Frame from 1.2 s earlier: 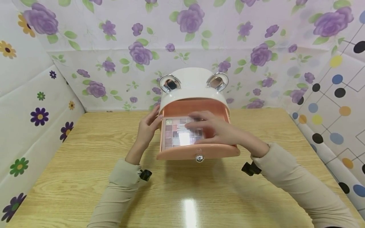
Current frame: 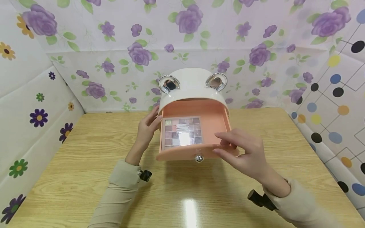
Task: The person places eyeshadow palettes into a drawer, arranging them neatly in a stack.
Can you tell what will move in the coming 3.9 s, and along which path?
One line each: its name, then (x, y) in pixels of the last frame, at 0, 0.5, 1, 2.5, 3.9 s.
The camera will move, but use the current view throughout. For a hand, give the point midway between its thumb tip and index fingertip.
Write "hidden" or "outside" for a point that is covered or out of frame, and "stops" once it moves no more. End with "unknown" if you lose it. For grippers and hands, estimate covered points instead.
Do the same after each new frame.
peach-pink drawer with silver knob: (197, 139) (197, 139) (197, 139) (197, 130) (194, 114)
eyeshadow palette with clear lid: (182, 132) (182, 132) (182, 132) (181, 123) hidden
right hand: (212, 143) (210, 156) (200, 161) (195, 147) (190, 121)

